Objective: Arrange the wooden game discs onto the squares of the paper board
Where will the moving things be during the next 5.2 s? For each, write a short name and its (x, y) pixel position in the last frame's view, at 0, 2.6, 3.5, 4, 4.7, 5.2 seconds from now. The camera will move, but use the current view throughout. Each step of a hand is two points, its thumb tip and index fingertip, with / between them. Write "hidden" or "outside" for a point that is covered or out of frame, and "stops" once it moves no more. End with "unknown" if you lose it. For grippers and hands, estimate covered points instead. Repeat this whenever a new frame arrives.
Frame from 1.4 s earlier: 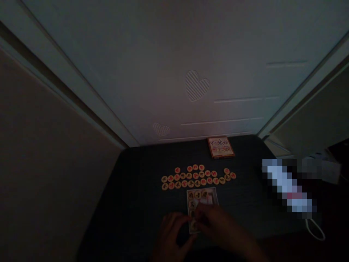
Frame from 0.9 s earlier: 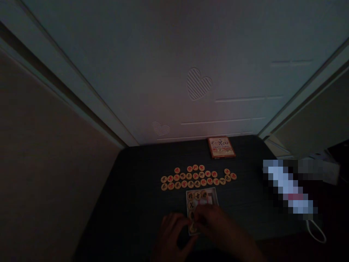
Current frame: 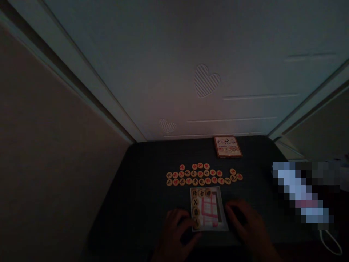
round wooden disc with black character: (227, 181) (227, 180) (231, 193) (231, 196) (232, 195) (230, 199)
left hand: (195, 234)/(197, 227) (193, 179)/(197, 176) (203, 194)/(210, 193) (199, 197)/(212, 192) (205, 198)/(211, 187) (200, 197)/(204, 186)
right hand: (229, 212)/(226, 207) (231, 188)/(226, 182) (232, 197)/(228, 192) (230, 201)/(229, 194) (232, 201)/(231, 193) (216, 204)/(208, 197)

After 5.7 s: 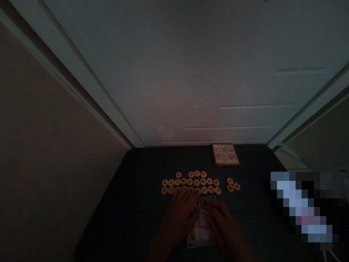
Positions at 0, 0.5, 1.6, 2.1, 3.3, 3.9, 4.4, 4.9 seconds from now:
round wooden disc with black character: (222, 215) (219, 219) (221, 217) (219, 217) (217, 209) (217, 208) (215, 208) (214, 209)
left hand: (197, 209)/(202, 200) (205, 216)/(208, 204) (219, 216)/(219, 214) (219, 214)/(220, 214) (214, 211)/(217, 210) (214, 210)/(215, 211) (212, 215)/(218, 210) (211, 213)/(215, 209)
right hand: (211, 217)/(202, 208) (220, 226)/(216, 216) (220, 224)/(220, 212) (221, 225)/(220, 223) (226, 214)/(222, 207) stops

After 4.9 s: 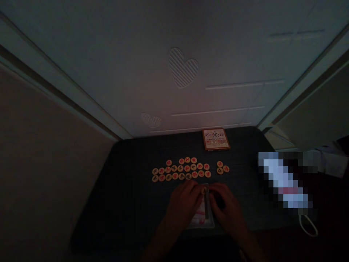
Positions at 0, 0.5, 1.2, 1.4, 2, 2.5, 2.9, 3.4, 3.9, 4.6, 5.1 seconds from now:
left hand: (200, 195)/(204, 191) (202, 195)/(203, 191) (203, 196)/(203, 189) (203, 195)/(204, 187) (203, 195)/(202, 185) (194, 197)/(194, 183) (197, 193)/(197, 184) (198, 195)/(197, 184) (190, 196)/(192, 182) (194, 195)/(195, 181) (174, 194)/(174, 193)
right hand: (212, 196)/(208, 190) (211, 197)/(207, 190) (211, 196)/(208, 190) (211, 196)/(208, 190) (211, 196)/(207, 190) (206, 197)/(205, 185) (205, 194)/(202, 183) (205, 194)/(202, 184) (206, 194)/(202, 184) (205, 194)/(202, 184) (209, 191)/(206, 185)

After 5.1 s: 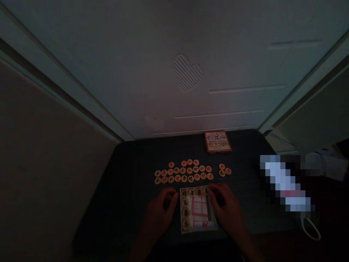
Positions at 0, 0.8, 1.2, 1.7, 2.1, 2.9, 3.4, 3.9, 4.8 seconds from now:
left hand: (177, 196)/(177, 195) (185, 210)/(184, 206) (186, 203)/(183, 204) (186, 201)/(181, 201) (180, 193)/(180, 194) (179, 192)/(181, 191) (179, 192)/(181, 190) (178, 192)/(180, 191) (158, 186)/(159, 182)

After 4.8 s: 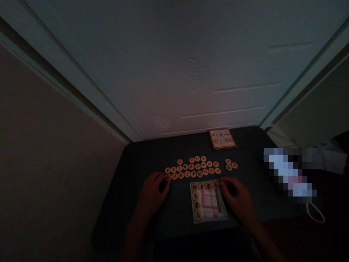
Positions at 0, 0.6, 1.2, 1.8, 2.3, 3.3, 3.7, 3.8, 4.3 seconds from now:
round wooden disc with black character: (168, 178) (168, 178) (196, 205) (206, 214) stops
left hand: (169, 182)/(170, 178) (168, 183)/(169, 180) (193, 208)/(193, 203) (204, 217)/(208, 214) (210, 219)/(211, 212) (193, 203)/(196, 197) (169, 180)/(170, 174) (168, 179)/(168, 173) (168, 174)/(167, 169)

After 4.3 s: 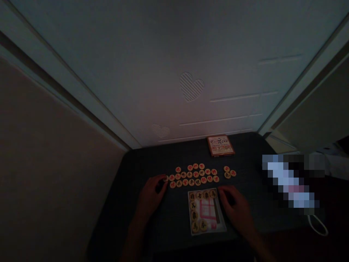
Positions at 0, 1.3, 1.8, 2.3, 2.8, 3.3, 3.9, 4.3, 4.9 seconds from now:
round wooden disc with black character: (166, 178) (208, 209) (216, 200) stops
left hand: (166, 183)/(166, 177) (208, 217)/(208, 218) (188, 208)/(189, 207) (189, 210)/(190, 208) (189, 210)/(190, 209) (205, 213)/(206, 208) (214, 206)/(214, 208) (214, 206)/(215, 208) (181, 187)/(182, 183)
right hand: (221, 193)/(218, 191) (210, 211)/(208, 206) (217, 201)/(216, 199) (214, 205)/(211, 204) (215, 204)/(213, 203) (228, 199)/(224, 195) (224, 201)/(220, 197) stops

